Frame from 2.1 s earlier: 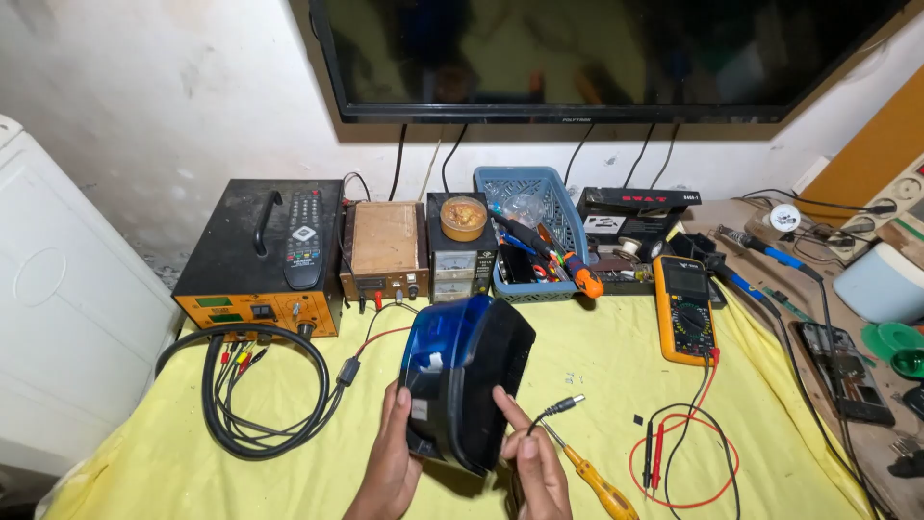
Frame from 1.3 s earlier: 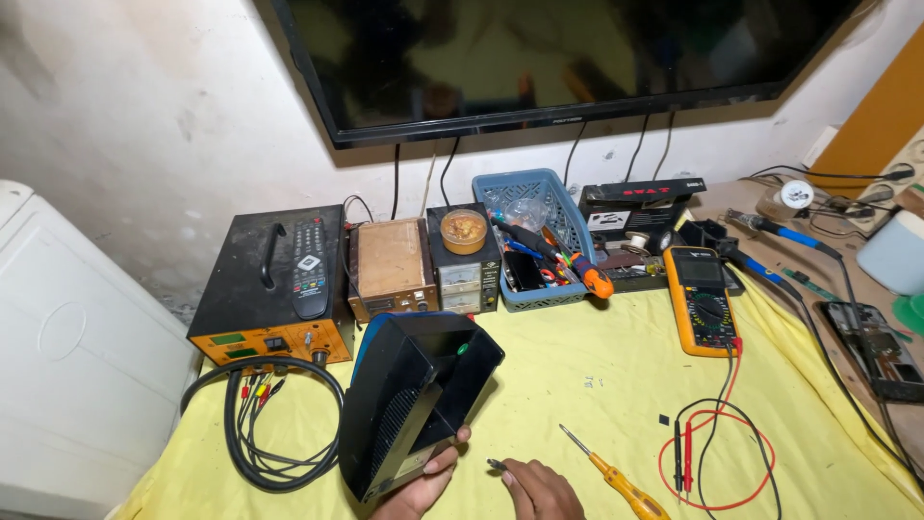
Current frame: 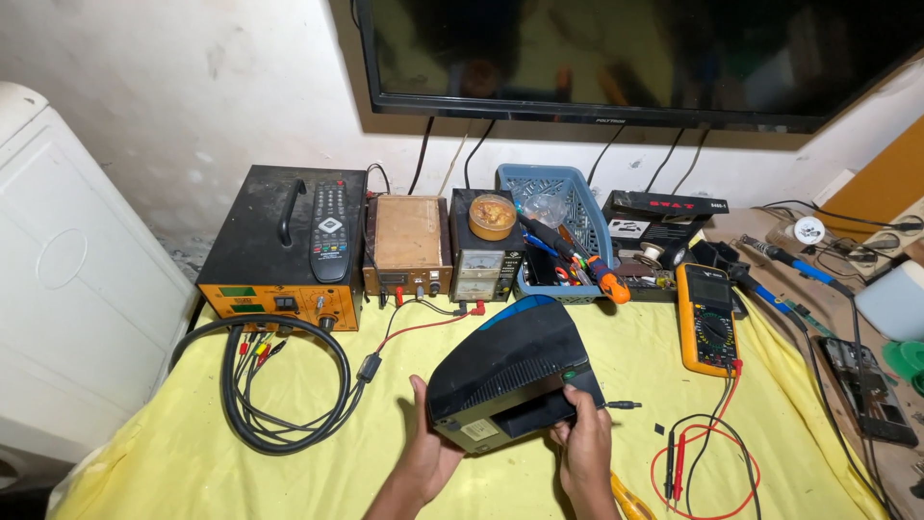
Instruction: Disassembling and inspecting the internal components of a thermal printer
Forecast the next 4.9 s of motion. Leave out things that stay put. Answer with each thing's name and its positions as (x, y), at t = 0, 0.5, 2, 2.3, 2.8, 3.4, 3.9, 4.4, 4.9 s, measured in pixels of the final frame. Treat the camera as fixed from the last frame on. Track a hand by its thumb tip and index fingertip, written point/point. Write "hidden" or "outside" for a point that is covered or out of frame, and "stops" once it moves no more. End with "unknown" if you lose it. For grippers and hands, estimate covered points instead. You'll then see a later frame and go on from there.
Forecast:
black and blue thermal printer: (510, 376) (490, 364) (477, 362) stops
black power cable with barrel plug: (614, 406) (587, 395) (549, 519) outside outside stops
left hand: (410, 381)/(471, 365) (400, 378)/(444, 354) (393, 396)/(413, 377) (394, 395)/(421, 373) (402, 382)/(447, 365) (400, 385)/(443, 365) (400, 384)/(445, 367) (397, 391)/(436, 375) (398, 385)/(443, 371)
right hand: (573, 392)/(565, 406) (542, 384)/(536, 367) (439, 455)/(458, 388) (442, 456)/(460, 389) (459, 457)/(492, 391) (455, 464)/(487, 396) (453, 461)/(487, 395) (446, 450)/(469, 385) (453, 455)/(489, 396)

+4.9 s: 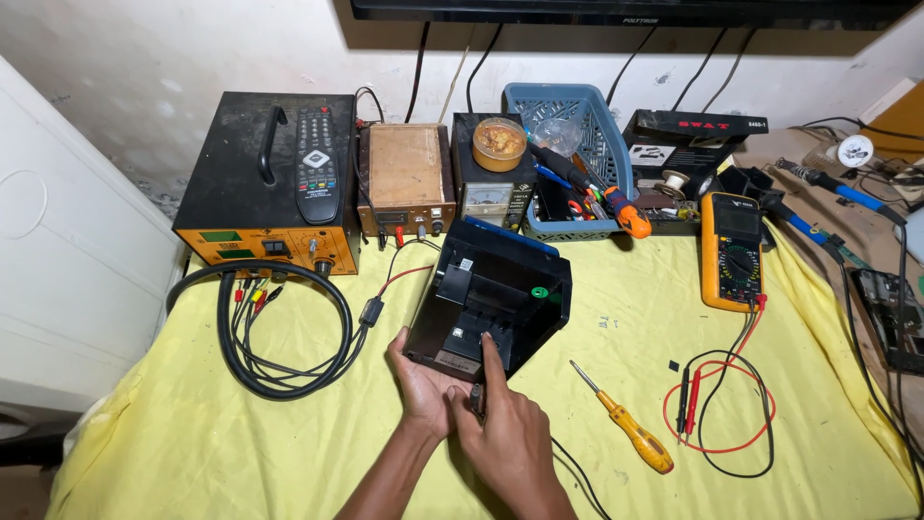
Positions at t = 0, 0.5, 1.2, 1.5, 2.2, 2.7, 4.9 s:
black power cable with barrel plug: (572, 465) (579, 475) (564, 457) (578, 457) (584, 497) (594, 479) outside
left hand: (400, 331)/(448, 314) (400, 331)/(446, 306) (395, 330)/(442, 302) (401, 330)/(449, 305) (402, 328)/(469, 315) (403, 331)/(453, 305) (402, 323)/(441, 306)
right hand: (461, 399)/(497, 339) (468, 401)/(510, 339) (480, 402)/(507, 348) (489, 403)/(499, 345) (505, 387)/(491, 351) (496, 395)/(488, 359) outside/(550, 389)

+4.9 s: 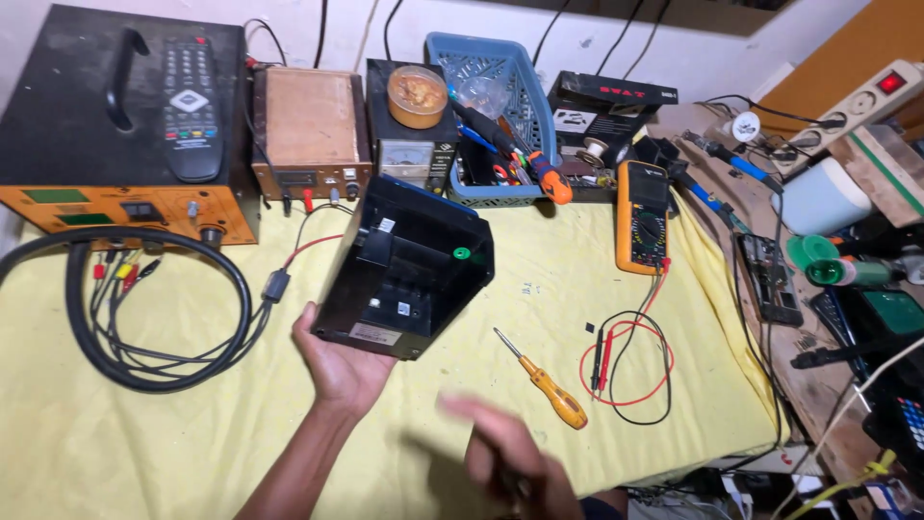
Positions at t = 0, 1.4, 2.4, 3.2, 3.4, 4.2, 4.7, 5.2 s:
black power cable with barrel plug: (517, 491) (529, 432) (522, 429) (521, 428) (519, 428) (522, 387) stops
yellow-handled screwdriver: (543, 381) hidden hidden hidden hidden (518, 374) (682, 335) hidden
red and black multimeter test leads: (625, 361) (625, 361) (625, 361) (625, 361) (625, 361) (625, 361) (625, 361) (606, 361)
right hand: (470, 501)/(467, 357) (423, 287)/(430, 294) (414, 294)/(424, 297) (405, 304)/(419, 305) (402, 304)/(412, 301) (524, 388)/(520, 359) (679, 341)/(686, 328) (643, 316)/(645, 288)

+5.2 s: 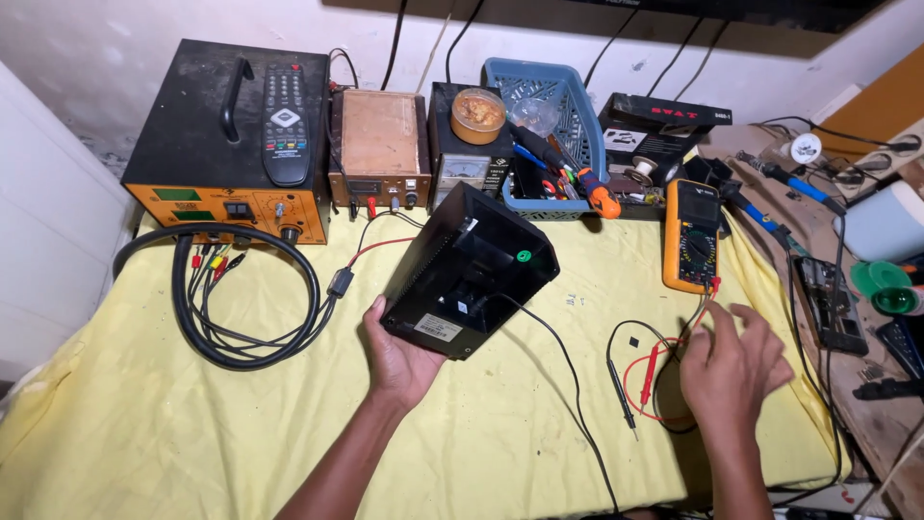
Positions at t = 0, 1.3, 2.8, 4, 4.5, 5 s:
black and blue thermal printer: (469, 270) (464, 277) (514, 336) (506, 336) stops
black power cable with barrel plug: (577, 396) (595, 387) (589, 400) stops
red and black multimeter test leads: (658, 376) (685, 382) stops
left hand: (381, 297)/(421, 272) (382, 303)/(400, 278) (479, 425)/(488, 340) (436, 344)/(441, 307) stops
right hand: (697, 337)/(699, 309) (553, 317)/(555, 295) (543, 239)/(522, 271) (614, 302)/(574, 301) stops

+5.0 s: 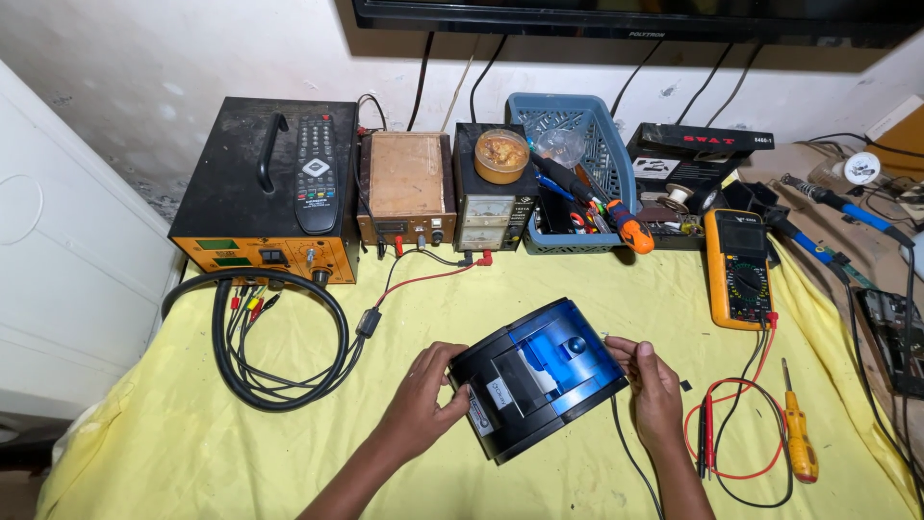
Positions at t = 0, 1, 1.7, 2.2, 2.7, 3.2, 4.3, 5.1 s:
left hand: (465, 390)/(468, 353) (465, 390)/(468, 353) (465, 391)/(468, 355) (465, 391)/(470, 354) (481, 421)/(470, 345) stops

